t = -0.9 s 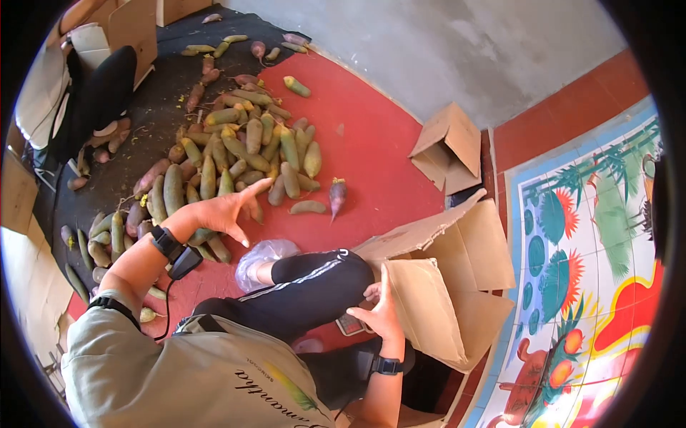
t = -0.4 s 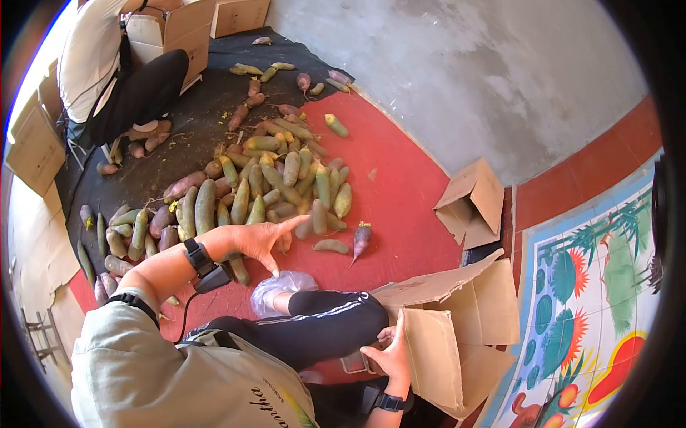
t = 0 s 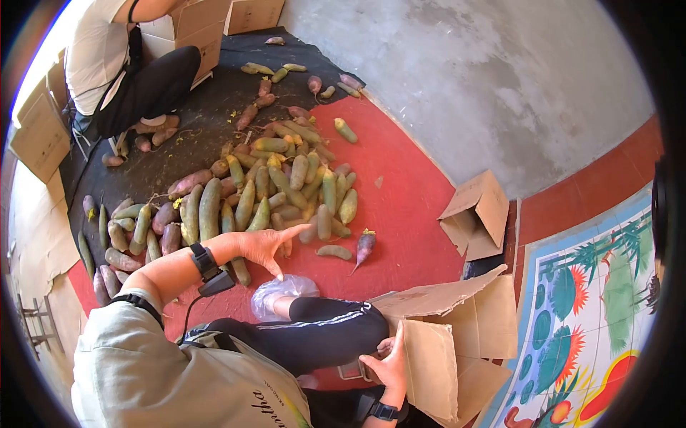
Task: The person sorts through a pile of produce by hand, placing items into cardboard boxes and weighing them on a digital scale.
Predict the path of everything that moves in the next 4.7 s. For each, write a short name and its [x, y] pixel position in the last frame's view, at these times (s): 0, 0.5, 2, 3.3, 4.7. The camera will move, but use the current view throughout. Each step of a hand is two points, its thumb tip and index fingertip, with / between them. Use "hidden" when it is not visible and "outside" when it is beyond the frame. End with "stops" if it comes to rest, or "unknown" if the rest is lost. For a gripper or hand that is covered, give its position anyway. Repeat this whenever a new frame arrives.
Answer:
long slender green cucumber: [193, 213] [193, 213] [193, 213] [192, 213] [361, 345]
curved yellow-green cucumber: [258, 219] [258, 219] [261, 237] [252, 233] [252, 233]
left hand: [281, 283]/[308, 223] [221, 267]/[229, 233] [246, 244]/[254, 233] [198, 240]/[187, 228] [325, 331]/[332, 335]
right hand: [360, 358]/[403, 323] [359, 355]/[391, 324] [362, 351]/[381, 328] [477, 381]/[474, 385] [369, 373]/[400, 355]

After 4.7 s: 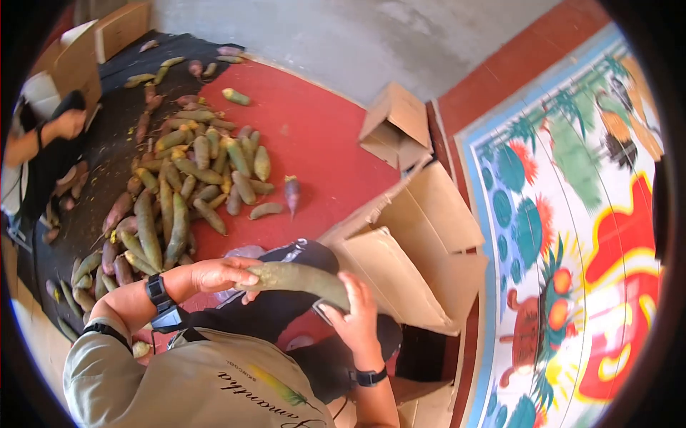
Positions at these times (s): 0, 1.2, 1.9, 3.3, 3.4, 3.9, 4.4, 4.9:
large thick green cucumber: [147, 230] [148, 233] [147, 229] [289, 257] [311, 286] [377, 283] [440, 282] [444, 282]
left hand: [255, 278]/[271, 282] [162, 273]/[147, 260] [163, 260]/[151, 262] [216, 289]/[242, 274] [235, 308]/[258, 291] [264, 262]/[281, 269] [187, 270]/[183, 267] [181, 269]/[177, 258]
right hand: [326, 306]/[346, 276] [449, 296]/[451, 294] [433, 295]/[442, 293] [375, 300]/[404, 273] [365, 308]/[385, 277] [421, 317]/[452, 295] [448, 293]/[466, 276] [440, 285]/[444, 278]

